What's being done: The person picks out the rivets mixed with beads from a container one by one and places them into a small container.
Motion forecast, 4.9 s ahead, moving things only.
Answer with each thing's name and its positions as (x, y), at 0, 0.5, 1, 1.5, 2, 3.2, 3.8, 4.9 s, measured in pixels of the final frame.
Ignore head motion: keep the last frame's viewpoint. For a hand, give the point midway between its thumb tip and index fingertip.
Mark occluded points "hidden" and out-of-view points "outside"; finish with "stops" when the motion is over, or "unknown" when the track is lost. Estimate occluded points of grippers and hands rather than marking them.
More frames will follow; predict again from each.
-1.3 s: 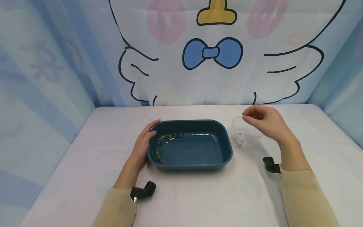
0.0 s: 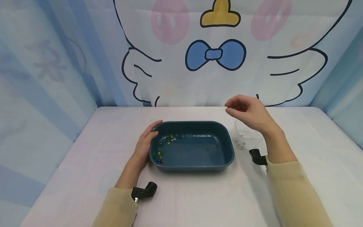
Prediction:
right hand: (227, 109) (214, 103) (200, 105) (190, 107) (182, 115) (176, 133) (176, 137) (177, 140)

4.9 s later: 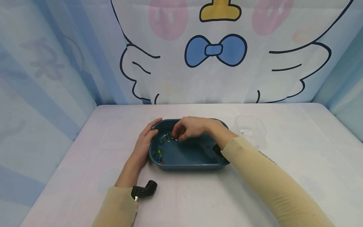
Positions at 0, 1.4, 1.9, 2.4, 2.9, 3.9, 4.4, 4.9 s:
small silver rivet: (176, 140) (178, 143) (178, 144) (177, 145) (176, 138) (178, 121) (191, 120) (210, 120)
right hand: (177, 138) (179, 143) (179, 144) (179, 144) (178, 138) (182, 122) (194, 122) (213, 122)

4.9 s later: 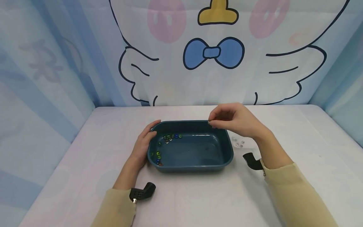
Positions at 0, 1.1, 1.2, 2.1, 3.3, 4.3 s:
small silver rivet: (208, 122) (235, 117) (237, 118) (243, 123) hidden hidden
right hand: (211, 123) (237, 117) (239, 118) (243, 122) (242, 117) (227, 107)

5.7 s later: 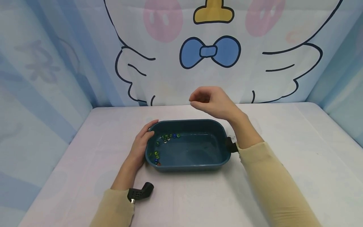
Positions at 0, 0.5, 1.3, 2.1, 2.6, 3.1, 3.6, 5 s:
right hand: (192, 104) (180, 111) (170, 123) (169, 132) (171, 136) (171, 138) (170, 138) (170, 144)

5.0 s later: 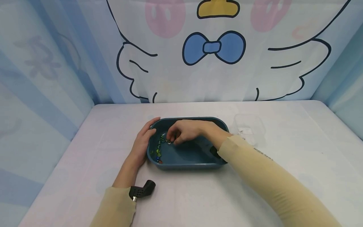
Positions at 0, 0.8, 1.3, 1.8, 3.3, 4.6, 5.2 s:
small silver rivet: (170, 143) (171, 146) (172, 148) (172, 149) (170, 137) (184, 125) (213, 116)
right hand: (172, 142) (173, 145) (174, 145) (174, 148) (172, 136) (188, 125) (216, 118)

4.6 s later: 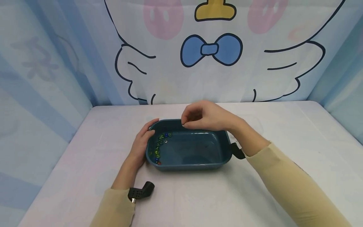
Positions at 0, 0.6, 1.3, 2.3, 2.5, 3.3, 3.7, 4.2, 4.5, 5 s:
small silver rivet: (183, 125) (211, 117) (237, 117) (247, 120) hidden hidden hidden hidden hidden hidden
right hand: (186, 126) (214, 119) (240, 118) (248, 120) (248, 120) (247, 118) (246, 117) (242, 114) (240, 113) (232, 111)

